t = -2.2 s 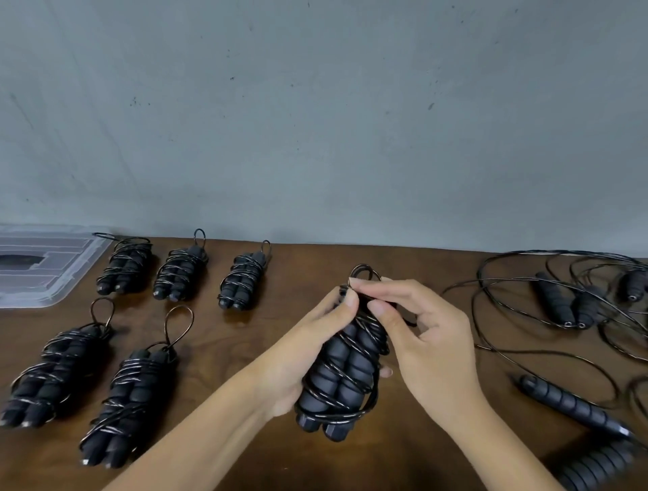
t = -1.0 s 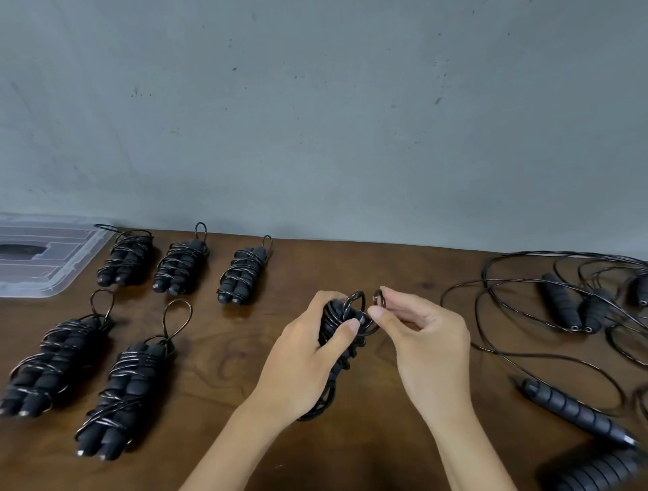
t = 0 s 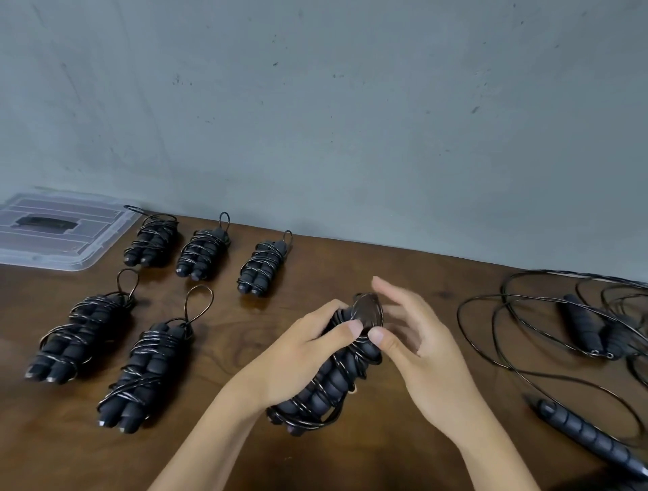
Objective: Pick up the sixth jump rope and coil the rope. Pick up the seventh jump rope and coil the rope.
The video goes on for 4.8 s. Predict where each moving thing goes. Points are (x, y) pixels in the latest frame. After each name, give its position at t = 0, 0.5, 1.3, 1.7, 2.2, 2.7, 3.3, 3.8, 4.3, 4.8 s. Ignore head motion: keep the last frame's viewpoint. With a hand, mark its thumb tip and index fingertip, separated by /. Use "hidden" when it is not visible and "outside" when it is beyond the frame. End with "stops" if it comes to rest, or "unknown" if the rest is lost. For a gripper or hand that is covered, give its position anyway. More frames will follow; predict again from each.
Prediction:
black jump rope with foam handles: (329, 373) (303, 384) (247, 397) (244, 381) (219, 353) (233, 360) (241, 363) stops
black jump rope with foam handles: (595, 441) (595, 441) (595, 441) (595, 441) (595, 441) (595, 441) (595, 441) (595, 441) outside outside
left hand: (361, 323)/(358, 334) (330, 329)/(331, 342) (261, 365)/(264, 356) (248, 360)/(250, 340) (232, 353)/(200, 315) (262, 368)/(237, 320) (383, 357)/(373, 331) (532, 413)/(521, 383) outside/(584, 471) (586, 472)/(579, 448)
right hand: (369, 329)/(370, 282) (341, 318)/(340, 311) (256, 329)/(257, 323) (269, 314)/(263, 307) (289, 328)/(283, 318) (302, 335)/(296, 325) (404, 342)/(403, 332) (574, 388)/(567, 379) (619, 444)/(618, 428) (616, 457)/(622, 433)

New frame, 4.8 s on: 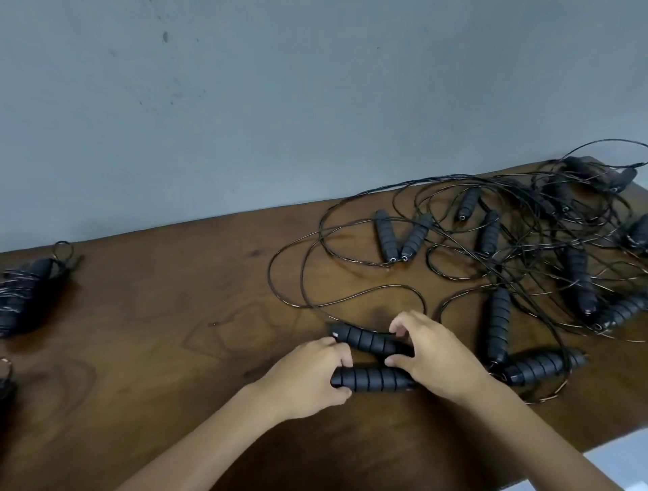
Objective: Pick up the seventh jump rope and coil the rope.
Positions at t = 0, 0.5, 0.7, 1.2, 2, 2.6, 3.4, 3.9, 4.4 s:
black jump rope with foam handles: (373, 360) (353, 330) (343, 319) (334, 289) (330, 264) (324, 264) (345, 257) (281, 236) (273, 243)
left hand: (351, 385)/(351, 364) (339, 290)/(337, 290) (328, 266)/(337, 269) (338, 244)/(347, 231) (333, 245)/(342, 249) (338, 259)/(351, 252) (370, 275)/(380, 280) (316, 250)/(315, 258) (307, 270)/(300, 269)
right hand: (384, 357)/(390, 333) (370, 339)/(358, 328) (355, 328)/(346, 317) (343, 303)/(345, 285) (322, 279)/(308, 270) (351, 222)/(352, 254) (324, 203)/(318, 211) (309, 321)/(311, 339) (361, 293)/(373, 308)

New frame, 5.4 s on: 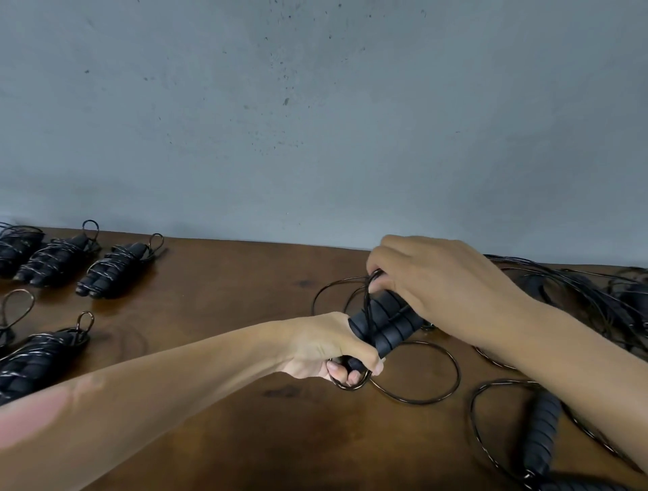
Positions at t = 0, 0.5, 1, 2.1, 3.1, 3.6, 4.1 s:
black jump rope with foam handles: (383, 326) (411, 352) (370, 281) (374, 337) (361, 292) (320, 283) (341, 299)
left hand: (375, 374)/(379, 360) (369, 398)/(373, 387) (375, 330)/(382, 325) (369, 371)/(345, 360) (368, 312)/(368, 324) (330, 287)/(332, 305) (352, 323)/(343, 328)
right hand: (383, 289)/(385, 284) (368, 286)/(363, 288) (381, 302)/(384, 326) (387, 309)/(401, 308) (379, 306)/(380, 327) (375, 315)/(366, 314) (393, 310)/(365, 303)

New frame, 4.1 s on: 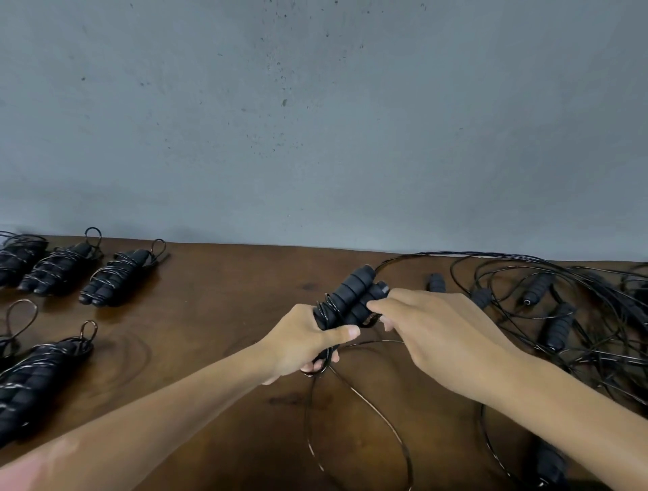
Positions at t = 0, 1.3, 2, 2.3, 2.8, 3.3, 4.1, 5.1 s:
black jump rope with foam handles: (344, 306) (332, 292) (306, 291) (332, 312) (341, 310) (327, 280) (283, 278) (335, 372)
left hand: (356, 330)/(347, 335) (337, 320)/(330, 326) (316, 309)/(306, 316) (332, 342)/(317, 328) (332, 347)/(314, 319) (327, 318)/(314, 318) (294, 289)/(284, 301) (308, 357)/(325, 330)
right hand: (398, 317)/(368, 310) (387, 306)/(379, 314) (378, 298)/(389, 305) (394, 276)/(395, 279) (394, 250)/(370, 252) (384, 260)/(386, 288) (414, 265)/(392, 263) (347, 292)/(324, 291)

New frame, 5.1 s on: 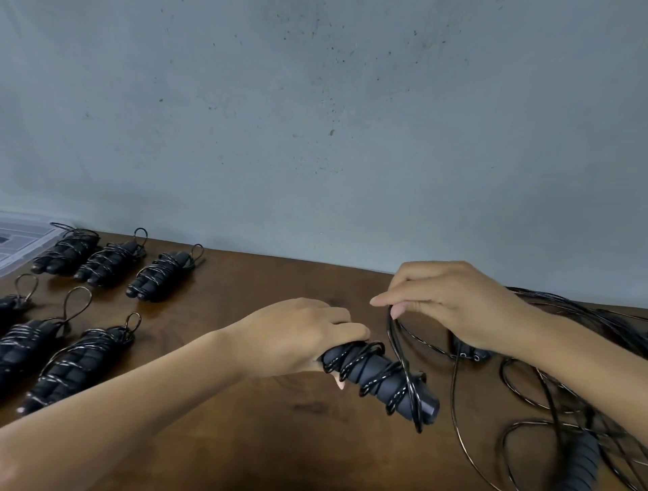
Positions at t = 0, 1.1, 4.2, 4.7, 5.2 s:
black jump rope with foam handles: (377, 378) (312, 303) hidden hidden (130, 365)
left hand: (350, 362)/(365, 339) (330, 332)/(323, 317) unknown
right hand: (395, 304)/(371, 302) (360, 335)/(346, 340) unknown

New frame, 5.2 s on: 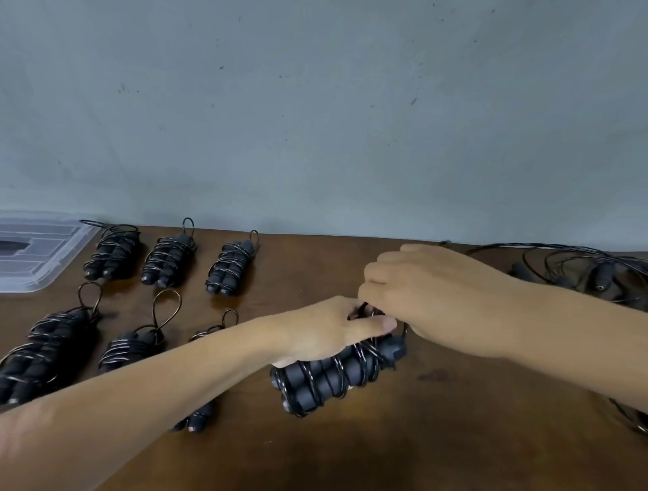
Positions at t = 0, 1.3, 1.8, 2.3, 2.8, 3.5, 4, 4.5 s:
black jump rope with foam handles: (339, 366) (355, 338) (361, 344) (358, 361) (337, 358) (333, 375) (336, 363) (337, 337)
left hand: (399, 321)/(377, 346) (376, 285)/(372, 295) (378, 296)/(377, 301) (369, 313)/(378, 280) (358, 313)/(339, 267) (363, 324)/(365, 337) (349, 302)/(361, 324) (338, 290)/(360, 300)
right hand: (399, 297)/(377, 305) (423, 293)/(423, 292) (422, 289)/(428, 275) (390, 320)/(379, 321) (363, 301)/(371, 284) (369, 314)/(361, 304) (362, 300)/(363, 291) (380, 268)/(374, 280)

